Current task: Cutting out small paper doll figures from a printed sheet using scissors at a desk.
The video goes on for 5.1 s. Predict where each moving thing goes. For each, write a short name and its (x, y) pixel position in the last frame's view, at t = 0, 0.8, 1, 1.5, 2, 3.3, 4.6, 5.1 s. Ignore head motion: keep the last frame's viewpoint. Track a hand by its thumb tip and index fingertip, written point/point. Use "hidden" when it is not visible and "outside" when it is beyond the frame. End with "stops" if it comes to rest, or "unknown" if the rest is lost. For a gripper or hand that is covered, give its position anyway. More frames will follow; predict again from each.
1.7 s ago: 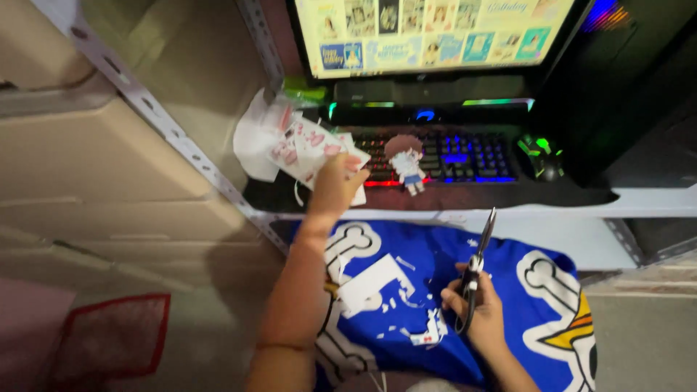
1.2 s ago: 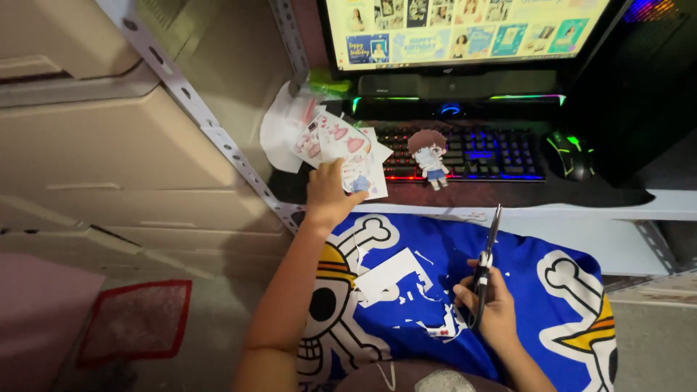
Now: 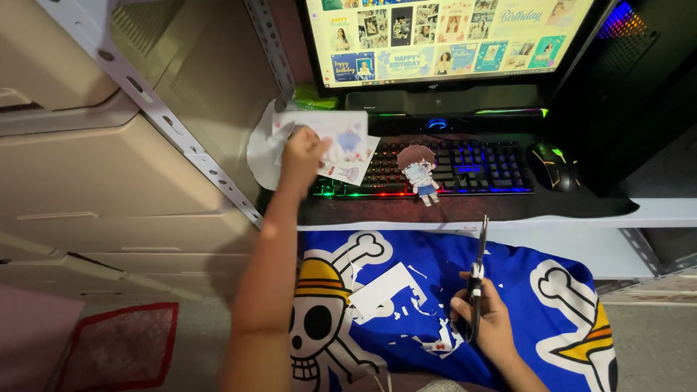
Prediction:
black and white scissors: (477, 275) (460, 303) (461, 302) (450, 300) (451, 304) (437, 303) (467, 304) (475, 309)
printed sheet with blue outfit: (332, 137) (409, 247) (411, 247) (400, 244) (396, 234) (414, 241) (402, 264) (408, 271)
left hand: (328, 140)/(317, 149) (402, 259)/(392, 269) (401, 259)/(396, 273) (414, 270)/(409, 252) (406, 262)/(365, 223) (413, 269)/(407, 240) (394, 273)/(409, 240) (395, 277)/(426, 246)
right hand: (453, 300)/(460, 277) (462, 340)/(436, 301) (463, 337)/(436, 303) (451, 338)/(428, 305) (459, 343)/(433, 310) (442, 345)/(422, 308) (492, 347)/(452, 315) (484, 353)/(467, 320)

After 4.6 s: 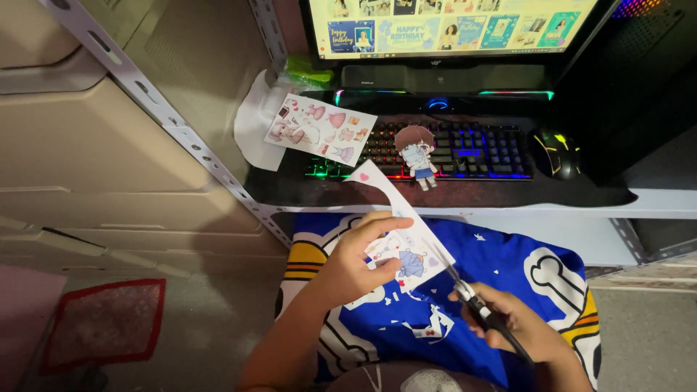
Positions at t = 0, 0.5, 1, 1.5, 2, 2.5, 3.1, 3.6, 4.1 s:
black and white scissors: (465, 292) (471, 296) (478, 297) (477, 296) (483, 316) (487, 291) (451, 285) (447, 286) (438, 286)
printed sheet with blue outfit: (405, 253) (411, 260) (415, 267) (418, 270) (386, 306) (388, 289) (422, 236) stops
left hand: (392, 259)/(410, 225) (393, 263)/(427, 232) (400, 262)/(445, 249) (403, 265)/(447, 251) (374, 299)/(419, 282) (378, 275)/(396, 271) (419, 254)/(413, 228) (398, 255)/(405, 226) (414, 256)/(406, 233)
right hand: (490, 336)/(448, 301) (479, 340)/(462, 306) (488, 340)/(470, 303) (490, 338)/(473, 298) (509, 353)/(485, 329) (506, 337)/(471, 295) (471, 349)/(426, 281) (465, 354)/(424, 281) (450, 357)/(410, 280)

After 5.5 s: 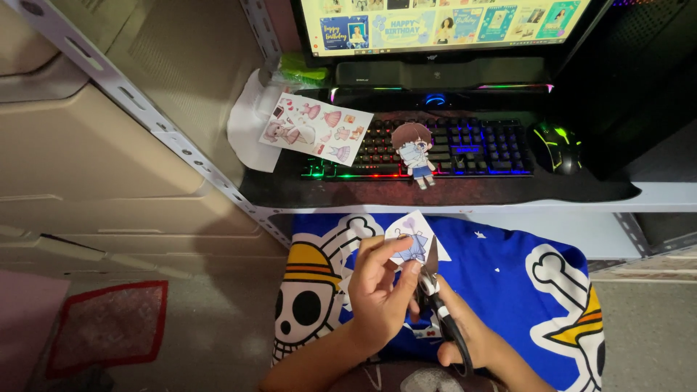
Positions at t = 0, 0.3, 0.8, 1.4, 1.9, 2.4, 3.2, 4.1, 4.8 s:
black and white scissors: (429, 286) (430, 286) (430, 285) (431, 286) (431, 286) (432, 286) (430, 284) (433, 283) (405, 284)
left hand: (414, 264)/(410, 243) (417, 265)/(410, 242) (419, 264)/(409, 241) (419, 266)/(413, 244) (419, 265)/(412, 243) (420, 266)/(413, 243) (415, 265)/(408, 241) (417, 267)/(408, 244) (394, 243)/(390, 226)
right hand: (449, 355)/(406, 278) (453, 350)/(411, 272) (451, 342)/(408, 270) (451, 335)/(409, 267) (449, 335)/(405, 274) (450, 335)/(407, 272) (443, 329)/(405, 270) (446, 327)/(404, 282) (397, 337)/(392, 281)

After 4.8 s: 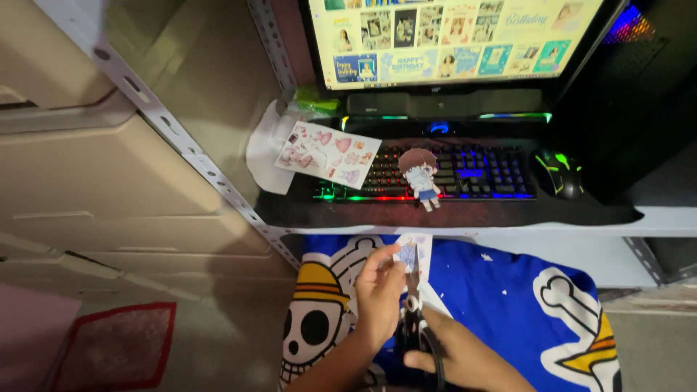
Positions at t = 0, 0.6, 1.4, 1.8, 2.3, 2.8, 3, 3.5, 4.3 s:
black and white scissors: (413, 305) (394, 312) (400, 308) stops
printed sheet with blue outfit: (412, 255) (391, 259) (402, 262) stops
black LED gaming mouse: (559, 174) (551, 172) stops
left hand: (402, 266)/(398, 248) (382, 265)/(379, 250) (392, 270)/(390, 254) stops
right hand: (405, 358)/(400, 303) (546, 174)/(563, 146) (536, 170)/(549, 149) (538, 169)/(552, 149) (538, 171)/(550, 150) (543, 173)/(553, 153) (542, 173)/(552, 154) (540, 174)/(564, 147) (543, 173)/(560, 156)

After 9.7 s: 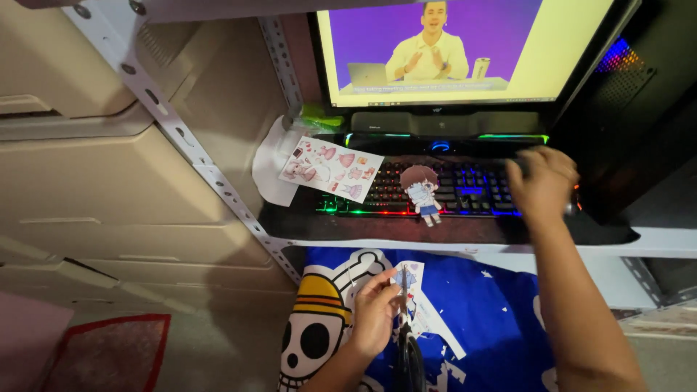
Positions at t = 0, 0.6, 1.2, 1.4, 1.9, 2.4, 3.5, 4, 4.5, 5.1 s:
black and white scissors: (405, 323) (401, 322) (400, 324) (399, 325) (402, 326) (424, 332) (442, 336) (431, 332) stops
printed sheet with blue outfit: (408, 278) (403, 277) (403, 277) (403, 277) (408, 273) (421, 278) (424, 282) (427, 277) (421, 278) (410, 269)
left hand: (396, 286)/(396, 270) (394, 286)/(391, 269) (392, 285)/(391, 269) (391, 286)/(390, 270) (393, 285)/(390, 266) (403, 293)/(406, 274) (404, 293)/(407, 279) (414, 291)/(417, 283) (418, 303)/(415, 276) (402, 287)/(403, 267)
right hand: (510, 162)/(519, 153) (434, 143)/(460, 124) (431, 145)/(452, 123) (448, 176)/(456, 163) (412, 374)/(403, 346) (448, 383)/(401, 332) (479, 389)/(413, 345) (453, 382)/(406, 325) (453, 380)/(410, 327) (479, 362)/(410, 347)

